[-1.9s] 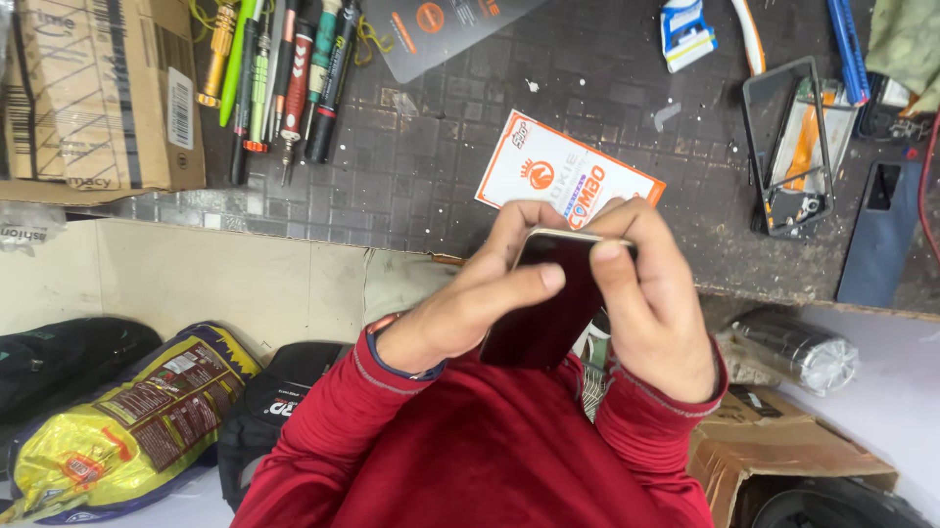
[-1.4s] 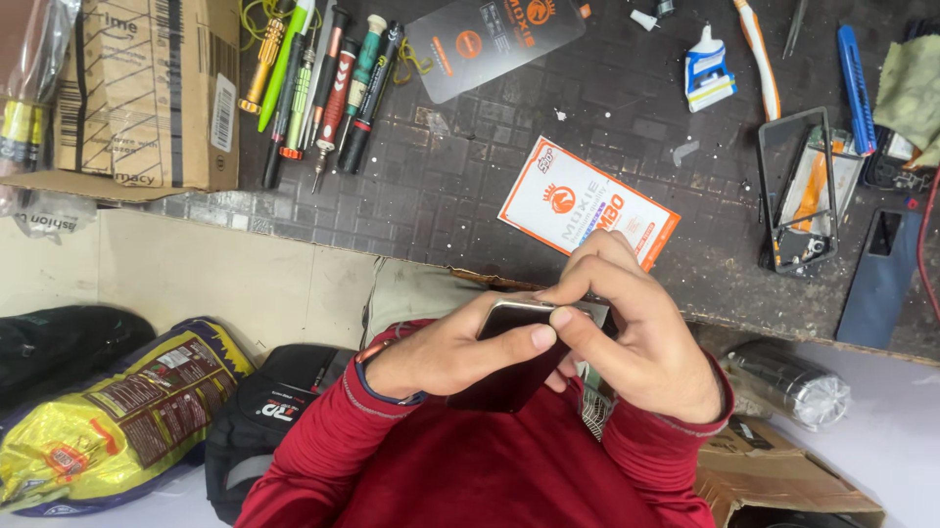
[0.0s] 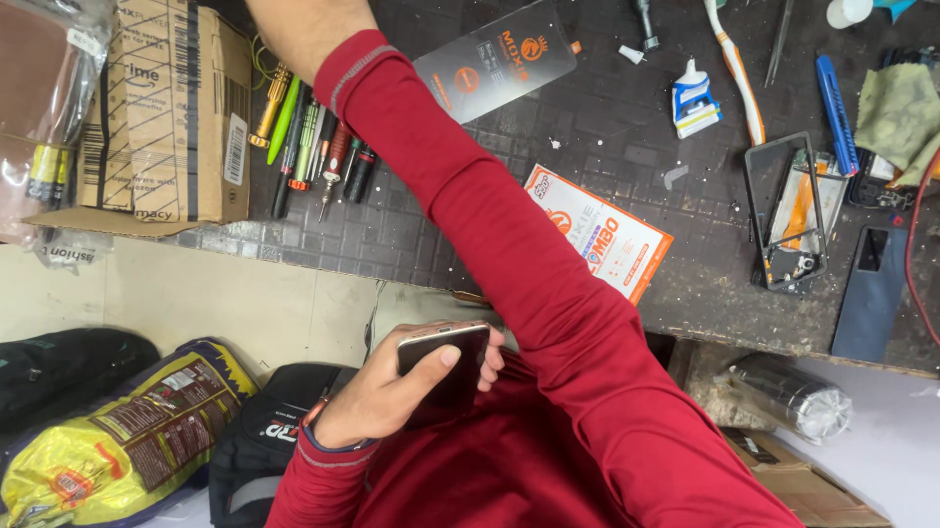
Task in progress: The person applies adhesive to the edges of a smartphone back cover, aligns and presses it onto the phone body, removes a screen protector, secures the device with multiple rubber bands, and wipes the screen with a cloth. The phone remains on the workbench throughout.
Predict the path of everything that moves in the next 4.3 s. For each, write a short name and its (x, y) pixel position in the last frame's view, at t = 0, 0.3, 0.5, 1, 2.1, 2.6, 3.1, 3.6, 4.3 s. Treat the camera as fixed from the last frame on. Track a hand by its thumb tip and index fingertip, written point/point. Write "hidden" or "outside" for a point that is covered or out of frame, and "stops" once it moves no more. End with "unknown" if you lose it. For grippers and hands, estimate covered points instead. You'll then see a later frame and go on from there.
black smartphone: (444, 374) (451, 371) (464, 362) (534, 384) (543, 390) (569, 362) (563, 367) (575, 425) (545, 358)
bright yellow-green rubber band: hidden hidden hidden (569, 313) (611, 337) (556, 359) (549, 371) (590, 343) (554, 347)
left hand: (455, 347)/(494, 341) (461, 348)/(506, 335) (474, 334)/(501, 256) (548, 360)/(567, 340) (550, 405)/(603, 357) (553, 389)/(588, 319) (557, 392)/(571, 339) (548, 428)/(587, 374) (557, 392)/(579, 350)

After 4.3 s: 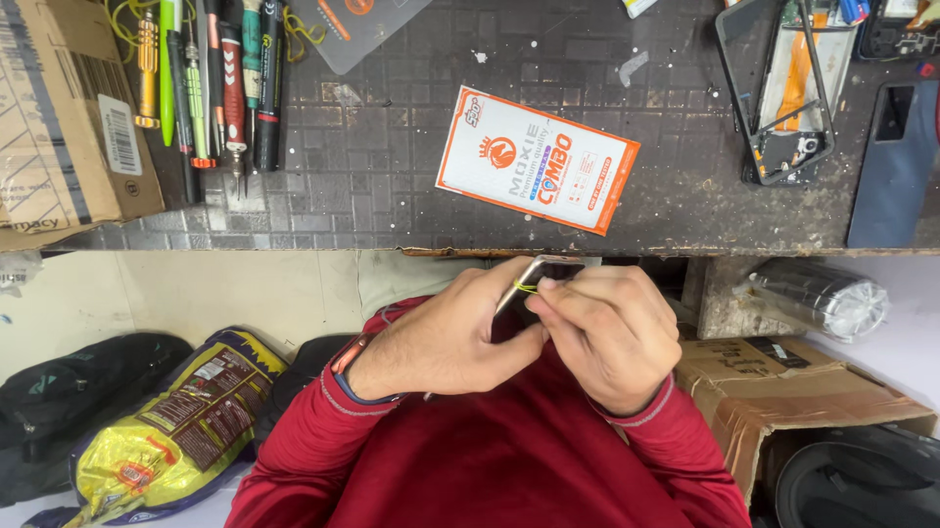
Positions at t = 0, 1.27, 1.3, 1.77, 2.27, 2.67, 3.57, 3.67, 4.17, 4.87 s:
black smartphone: (521, 301) (504, 332) (504, 332) (477, 256) (566, 309) (502, 340) (434, 362) (431, 368) (474, 316) (518, 315)
bright yellow-green rubber band: (526, 287) (546, 287) (546, 286) (456, 210) (494, 352) (483, 384) (455, 383) (446, 387) (482, 389) (507, 390)
left hand: (537, 333)/(558, 286) (501, 271)/(581, 272) (501, 270)/(580, 275) (445, 242)/(478, 174) (490, 292)/(572, 296) (437, 301)/(562, 325) (340, 364)/(496, 347) (349, 365)/(491, 339) (383, 261)/(502, 210) (437, 245)/(574, 246)
right hand: (532, 293)/(554, 286) (585, 296)/(602, 270) (585, 296)/(602, 270) (523, 323)/(538, 280) (600, 276)/(623, 227) (409, 100)/(384, 80) unknown

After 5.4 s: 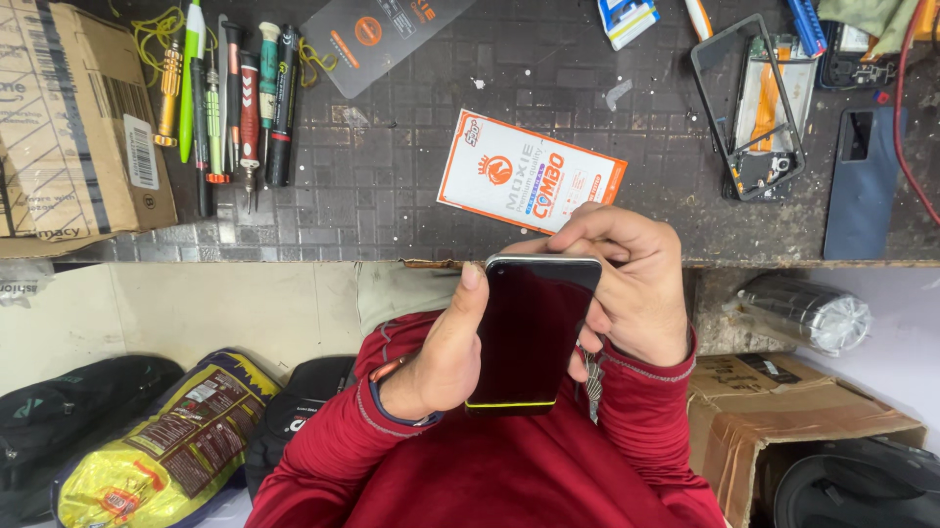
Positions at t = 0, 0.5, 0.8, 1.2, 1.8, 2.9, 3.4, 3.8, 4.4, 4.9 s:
black smartphone: (529, 333) (532, 335) (514, 338) (505, 338) (555, 377) (541, 391) (538, 318) (524, 307) (519, 355) (518, 360)
bright yellow-green rubber band: (511, 405) (503, 392) (490, 395) (470, 386) hidden hidden hidden hidden (479, 414) (475, 419)
dark yellow rubber band: hidden (565, 265) (633, 273) (624, 286) (608, 307) hidden (536, 317) (532, 302) (548, 320) (558, 321)
left hand: (462, 260)/(577, 249) (484, 267)/(580, 304) (457, 262)/(559, 307) (494, 271)/(543, 309) (539, 403)/(585, 324) (531, 411)/(582, 349) (530, 357)/(523, 269) (553, 370)/(537, 299) (496, 293)/(569, 280) (506, 296)/(585, 329)
right hand: (569, 245)/(561, 248) (577, 254)/(568, 265) (778, 241)/(764, 268) (614, 358)/(586, 302) (667, 250)/(634, 241) (701, 234)/(668, 285) (546, 361)/(557, 320) (577, 312)/(571, 284) (600, 344)/(596, 298) (598, 342)/(603, 306)

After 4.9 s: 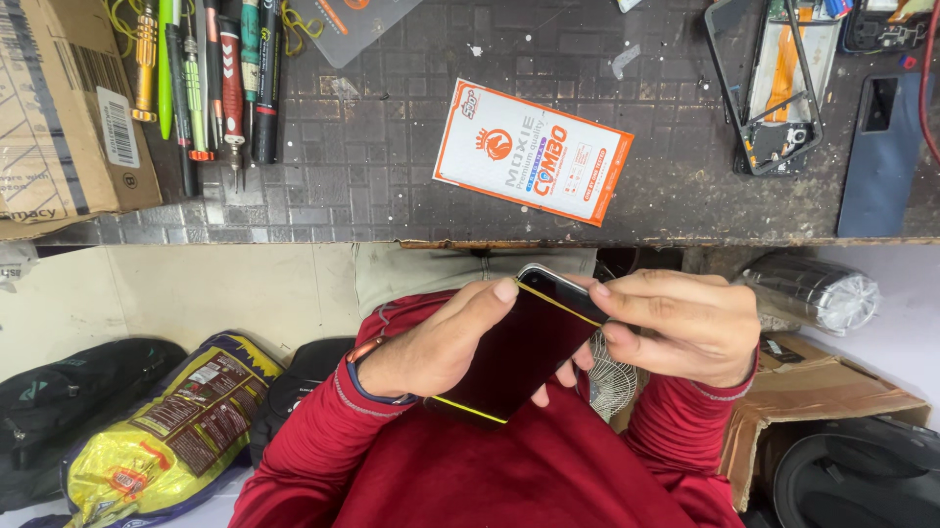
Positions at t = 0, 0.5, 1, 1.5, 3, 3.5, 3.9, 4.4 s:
black smartphone: (517, 345) (525, 332) (513, 238) (550, 153) (553, 140) stops
bright yellow-green rubber band: (470, 409) (482, 391) (552, 292) (616, 198) (629, 164) stops
dark yellow rubber band: (560, 304) (552, 287) (475, 201) (494, 122) stops
white plastic bottle: hidden hidden hidden outside outside (573, 294) (586, 266) (796, 264)
pale green cloth: outside outside outside outside (837, 101) (608, 192) (544, 144) (517, 198)
left hand: (506, 277)/(587, 310) (491, 271)/(580, 263) (503, 254)/(495, 178) (471, 250)/(432, 176) outside (517, 349)/(604, 221) (538, 327)/(565, 204) (512, 209)/(502, 135)
right hand: (600, 323)/(606, 286) (587, 316)/(611, 240) (516, 308)/(563, 204) (575, 217)/(592, 118) (928, 50)/(903, 79) (658, 181)/(630, 197) (533, 366)/(611, 226) (690, 326)/(838, 226)

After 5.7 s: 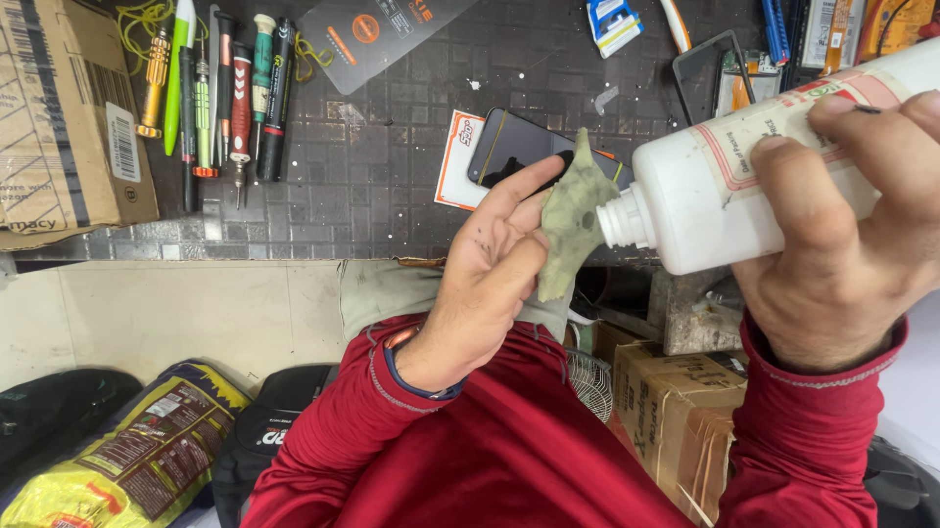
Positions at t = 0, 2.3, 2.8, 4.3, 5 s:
pale green cloth: (573, 217) (452, 221) (503, 249) (642, 194) (622, 176)
left hand: (544, 245)/(557, 160) (437, 271)/(414, 179) (470, 278)/(431, 179) (532, 234)/(569, 147) (536, 234)/(576, 145)
right hand: (757, 183)/(769, 162) outside (535, 254)/(512, 250) (623, 206)/(627, 195) (621, 199)/(616, 186)

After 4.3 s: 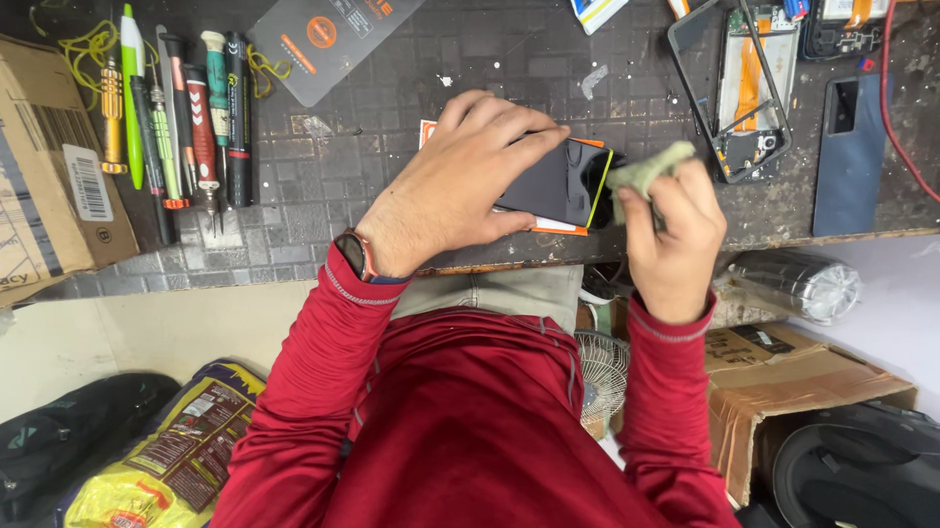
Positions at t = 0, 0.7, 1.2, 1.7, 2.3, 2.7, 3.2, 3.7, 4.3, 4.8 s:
black smartphone: (546, 179) (546, 179) (546, 179) (546, 179) (546, 179) (546, 179) (546, 179) (547, 182) (539, 182) (513, 189)
bright yellow-green rubber band: (599, 189) (599, 189) (599, 189) (599, 189) (599, 189) (599, 189) (599, 189) (594, 193) (590, 187) (530, 125)
pale green cloth: (646, 176) (624, 157) (626, 146) (625, 164) (629, 167) (655, 196) (642, 216) (662, 216) (651, 209) (654, 236)
left hand: (529, 227)/(561, 133) (535, 226)/(570, 130) (537, 222)/(569, 126) (536, 219)/(568, 124) (536, 222)/(568, 124) (535, 221)/(566, 125) (530, 219)/(561, 126) (530, 218)/(559, 127) (529, 220)/(554, 118) (554, 209)/(512, 123)
right hand: (626, 190)/(630, 178) (625, 181)/(618, 168) (629, 178)/(621, 170) (629, 182)/(613, 169) (630, 187)/(617, 177) (635, 208)/(643, 200) (610, 224)/(622, 216) (637, 218)/(642, 207) (624, 215)/(633, 215) (632, 236)/(632, 228)

